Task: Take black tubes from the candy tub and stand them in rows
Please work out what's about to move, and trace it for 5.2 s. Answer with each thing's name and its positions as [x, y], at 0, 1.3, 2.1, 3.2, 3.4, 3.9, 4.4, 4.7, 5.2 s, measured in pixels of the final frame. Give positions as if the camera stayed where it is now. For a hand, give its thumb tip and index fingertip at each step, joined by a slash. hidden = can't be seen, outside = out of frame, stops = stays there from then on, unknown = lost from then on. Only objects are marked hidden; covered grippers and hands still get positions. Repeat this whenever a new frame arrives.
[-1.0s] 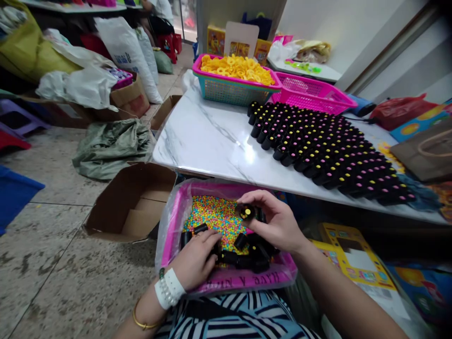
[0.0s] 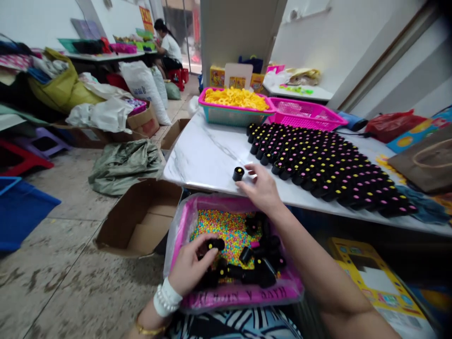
black tube with yellow dot: [214, 246] [239, 233] [241, 234] [262, 204] [256, 181] stops
black tube with pink dot: hidden [214, 248] [213, 244] [215, 245] [216, 245] [223, 252] [231, 234] [226, 241] [227, 229]
left hand: [216, 250]/[219, 240] [214, 253]/[212, 247] [211, 249]/[216, 237] [218, 249]/[219, 240] [220, 250]/[218, 239] [228, 257]/[223, 245] [212, 252]/[211, 241] [214, 256]/[213, 247] [214, 256]/[211, 234]
right hand: [242, 183]/[245, 171] [241, 240]/[236, 229] [242, 242]/[237, 229] [257, 211]/[260, 200] [259, 188]/[262, 181] [230, 255]/[219, 244] [241, 239]/[228, 233] [232, 246]/[222, 234] [229, 234]/[222, 227]

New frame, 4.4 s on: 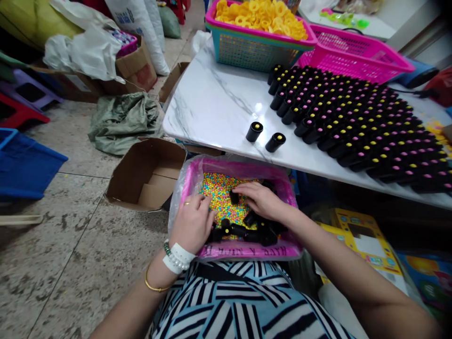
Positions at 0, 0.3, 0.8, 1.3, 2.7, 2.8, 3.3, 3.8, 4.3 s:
black tube with pink dot: [234, 197] [229, 202] [230, 192] [241, 200] [263, 192] [284, 177] [294, 144] stops
black tube with pink dot: hidden hidden hidden hidden [215, 208] [215, 206] [226, 206] [225, 208] [230, 209]
left hand: [216, 211]/[214, 201] [217, 215]/[216, 207] [217, 215]/[215, 195] [216, 211]/[209, 209] [219, 210]/[217, 199] [219, 209]/[219, 200] [226, 200]/[226, 194] [225, 214]/[221, 192] [214, 216]/[214, 201]
right hand: [245, 201]/[232, 195] [235, 207]/[225, 195] [233, 196]/[225, 190] [242, 209]/[239, 197] [263, 203]/[262, 183] [283, 188]/[286, 170] [288, 178]/[292, 159] [233, 217]/[224, 200] [231, 206]/[230, 207]

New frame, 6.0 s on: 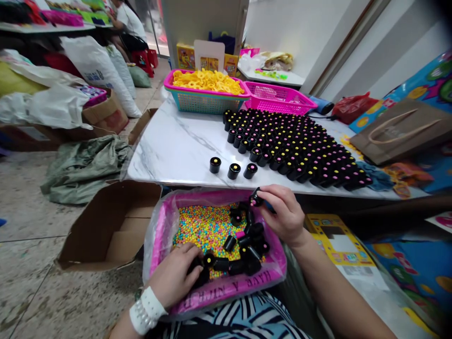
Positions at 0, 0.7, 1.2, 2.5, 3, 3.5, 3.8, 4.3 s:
black tube with pink dot: [257, 198] [228, 225] [213, 244] [262, 174] stops
black tube with pink dot: hidden hidden hidden [206, 236] [212, 241] [218, 216] [213, 220] [233, 219]
left hand: [199, 267]/[203, 264] [199, 259]/[203, 259] [199, 264]/[203, 255] [196, 242]/[198, 232] [207, 247]/[205, 242] [221, 276]/[217, 254] [218, 274]/[216, 254] [218, 272]/[217, 252]
right hand: [264, 204]/[258, 195] [234, 229]/[225, 219] [219, 242]/[211, 243] [271, 188]/[276, 175] [213, 257]/[209, 226] [219, 217]/[218, 220] [214, 225]/[207, 218] [233, 226]/[231, 216]

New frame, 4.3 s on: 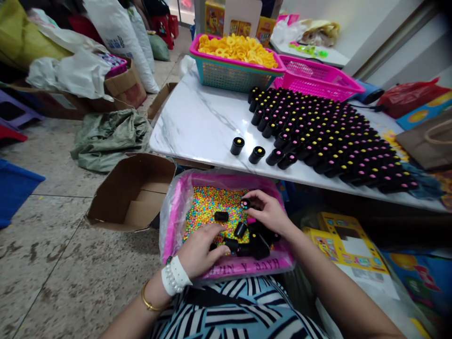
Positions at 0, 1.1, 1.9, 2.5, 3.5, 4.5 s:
black tube with yellow dot: [237, 146] [235, 144] [231, 123] [225, 112] [244, 102] [245, 103]
black tube with yellow dot: [256, 154] [256, 154] [244, 123] [234, 114] hidden hidden
black tube with pink dot: [274, 157] [274, 157] [244, 131] [240, 118] [250, 118] [250, 118]
black tube with pink dot: [287, 161] [287, 161] [246, 136] [244, 125] [247, 120] [245, 119]
black tube with pink dot: [246, 203] [291, 167] [244, 143] [241, 136] [243, 131] [242, 126]
left hand: [227, 249]/[227, 232] [249, 164]/[241, 123] [237, 129]/[240, 118] [230, 121]/[220, 98] [245, 114]/[240, 108] [253, 112]/[238, 118]
right hand: [246, 209]/[245, 200] [284, 171]/[289, 150] [239, 144]/[243, 134] [240, 140]/[252, 126] [241, 137]/[247, 142] [244, 131]/[247, 140]

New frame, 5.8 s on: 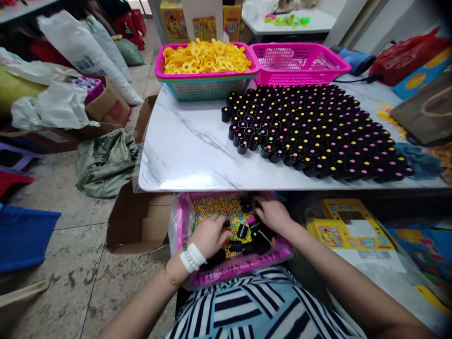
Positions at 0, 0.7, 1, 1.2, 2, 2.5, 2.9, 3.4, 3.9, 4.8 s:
black tube with pink dot: [255, 204] [228, 222] [218, 226] [222, 224] [227, 226] [236, 171] stops
black tube with yellow dot: [225, 224] [206, 222] [201, 220] [201, 220] [202, 221] [205, 223] [214, 227] [219, 209] [221, 219] [223, 226]
left hand: [230, 231]/[230, 224] [210, 227]/[209, 212] [208, 223]/[205, 211] [206, 223]/[204, 211] [209, 223]/[206, 211] [213, 227]/[209, 216] [215, 234]/[211, 215] [217, 259]/[212, 236] [203, 270]/[211, 254] [211, 265]/[215, 253]
right hand: [256, 209]/[251, 201] [230, 226]/[228, 219] [222, 229]/[216, 225] [222, 228]/[216, 219] [229, 233]/[222, 222] [243, 200]/[241, 189] [217, 233]/[212, 222] [222, 211]/[217, 208] [225, 222]/[218, 214] [227, 230]/[220, 222]

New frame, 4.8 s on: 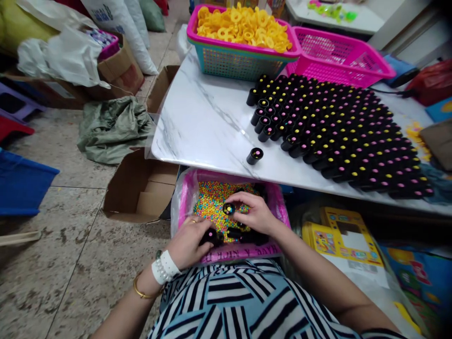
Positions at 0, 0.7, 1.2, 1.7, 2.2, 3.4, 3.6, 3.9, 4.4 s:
black tube with yellow dot: [230, 208] [276, 157] stops
black tube with pink dot: [209, 236] [216, 226] [233, 203] [234, 208] [226, 211] [290, 160] stops
black tube with dot: hidden hidden [218, 238] [217, 237] [217, 235] [232, 156] [239, 191] [228, 227] [223, 207]
left hand: [209, 244]/[216, 233] [221, 232]/[216, 219] [219, 245]/[217, 230] [216, 242]/[215, 237] [219, 239]/[218, 234] [235, 163]/[238, 151] [240, 198]/[241, 186] [229, 216]/[227, 224] [204, 235]/[205, 230]
right hand: [232, 213]/[227, 204] [261, 198]/[263, 184] [236, 205]/[232, 204] [235, 214]/[232, 203] [229, 215]/[222, 211] [285, 188]/[285, 185] [248, 206]/[248, 183] [234, 232]/[216, 209] [227, 213]/[220, 197]

